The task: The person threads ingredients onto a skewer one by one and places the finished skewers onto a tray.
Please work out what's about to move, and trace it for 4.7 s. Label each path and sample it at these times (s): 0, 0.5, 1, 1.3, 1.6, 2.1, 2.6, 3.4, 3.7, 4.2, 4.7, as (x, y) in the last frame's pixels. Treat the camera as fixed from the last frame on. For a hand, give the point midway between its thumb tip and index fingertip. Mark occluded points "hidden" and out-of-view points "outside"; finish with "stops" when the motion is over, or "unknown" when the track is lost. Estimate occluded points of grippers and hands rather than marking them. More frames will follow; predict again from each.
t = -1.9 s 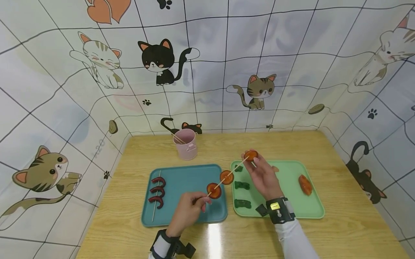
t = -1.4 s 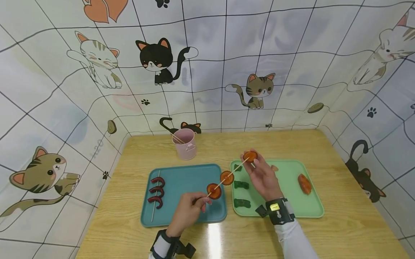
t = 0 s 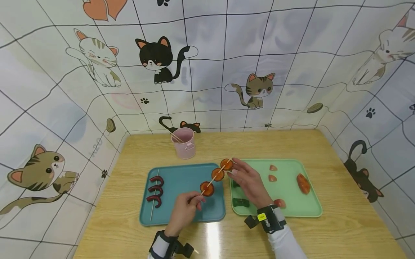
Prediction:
wooden skewer with orange slices: (214, 179) (186, 176) (170, 185) (169, 187) (169, 189) stops
round orange slice: (226, 165) (193, 158) (173, 169) (171, 172) stops
left hand: (207, 199) (185, 195) (172, 204) (171, 205) (172, 207) (172, 210) (168, 201) (176, 149) (180, 145) stops
right hand: (236, 165) (222, 180) (224, 186) (224, 187) (224, 185) (224, 184) (223, 186) (202, 144) (190, 139) (180, 141) (180, 145)

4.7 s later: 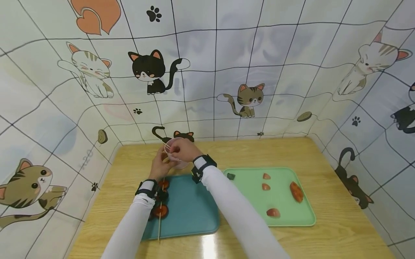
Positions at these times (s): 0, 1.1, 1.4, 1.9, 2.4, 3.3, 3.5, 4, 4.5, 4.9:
thin wooden skewer: (168, 146) (188, 135) (202, 132) (217, 158) (218, 181) (214, 194) (209, 197) (197, 198) (196, 199) (196, 201)
left hand: (176, 153) (174, 153) (168, 150) (180, 163) (209, 190) (210, 207) (208, 205) (200, 203) (198, 204) (199, 206)
right hand: (173, 154) (194, 127) (208, 129) (225, 152) (223, 177) (221, 189) (221, 187) (235, 174) (235, 173) (232, 177)

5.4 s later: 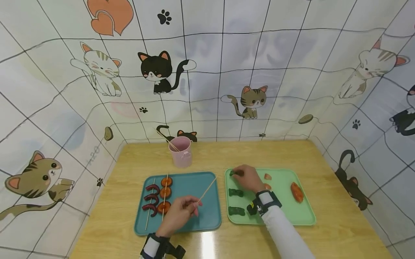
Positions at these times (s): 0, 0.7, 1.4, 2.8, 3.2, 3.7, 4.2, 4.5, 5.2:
thin wooden skewer: (200, 199) (205, 200) (209, 196) stops
green vegetable piece: (234, 173) (237, 161) (237, 163) (238, 164) (239, 165) (240, 166) (240, 166) (238, 167) (213, 184)
left hand: (202, 204) (207, 205) (209, 202) (210, 201) (210, 200) (210, 202) (210, 202) (209, 199) (211, 197)
right hand: (236, 174) (242, 161) (242, 163) (243, 164) (244, 165) (245, 166) (245, 168) (243, 169) (217, 186)

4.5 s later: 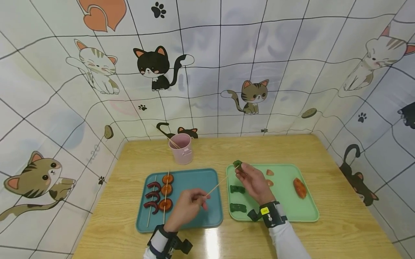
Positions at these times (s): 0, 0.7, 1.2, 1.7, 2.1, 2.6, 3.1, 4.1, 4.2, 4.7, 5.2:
thin wooden skewer: (209, 193) (208, 192) (207, 196) (205, 196) (200, 194) (199, 194) (199, 194) (201, 197) (202, 198) stops
green vegetable piece: (237, 165) (213, 182) (212, 187) (208, 190) (203, 188) (203, 189) (203, 190) (205, 192) stops
green vegetable piece: (237, 189) (237, 189) (237, 189) (237, 189) (237, 189) (237, 189) (236, 188) (236, 163) (237, 160) (236, 154) (230, 157)
right hand: (243, 166) (217, 183) (216, 190) (214, 189) (231, 177) (239, 187) (239, 189) (244, 162) (245, 160) (243, 154) (239, 157)

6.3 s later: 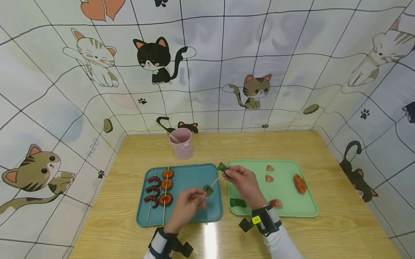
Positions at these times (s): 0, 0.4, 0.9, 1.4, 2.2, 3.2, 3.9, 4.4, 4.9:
green vegetable piece: (223, 168) (216, 176) (216, 178) (212, 175) (211, 176) (212, 177) (217, 181) (219, 183) (219, 184)
green vegetable piece: (238, 203) (238, 203) (238, 203) (238, 203) (237, 202) (236, 180) (241, 156) stops
right hand: (228, 171) (222, 179) (222, 181) (230, 174) (239, 200) (242, 182) (246, 159) stops

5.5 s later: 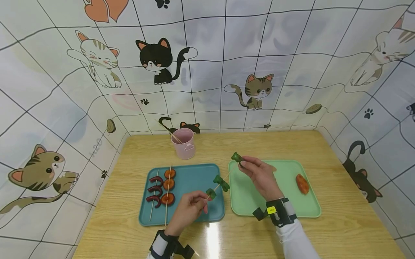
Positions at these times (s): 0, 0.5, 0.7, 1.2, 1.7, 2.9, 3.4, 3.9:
thin wooden skewer: (208, 197) (207, 197) (207, 198) (202, 197) (188, 197) stops
green vegetable piece: (211, 194) (211, 194) (211, 194) (205, 193) (190, 192) (185, 197) stops
green vegetable piece: (221, 183) (220, 183) (220, 183) (214, 181) (194, 180) (186, 186) stops
green vegetable piece: (237, 158) (234, 162) (229, 167) (221, 168) (195, 167) (186, 174) stops
left hand: (211, 200) (210, 200) (210, 200) (206, 200) (192, 199) (186, 205) (187, 205) (178, 177)
right hand: (244, 161) (241, 166) (236, 171) (230, 170) (223, 182) (226, 189) (224, 187) (221, 176)

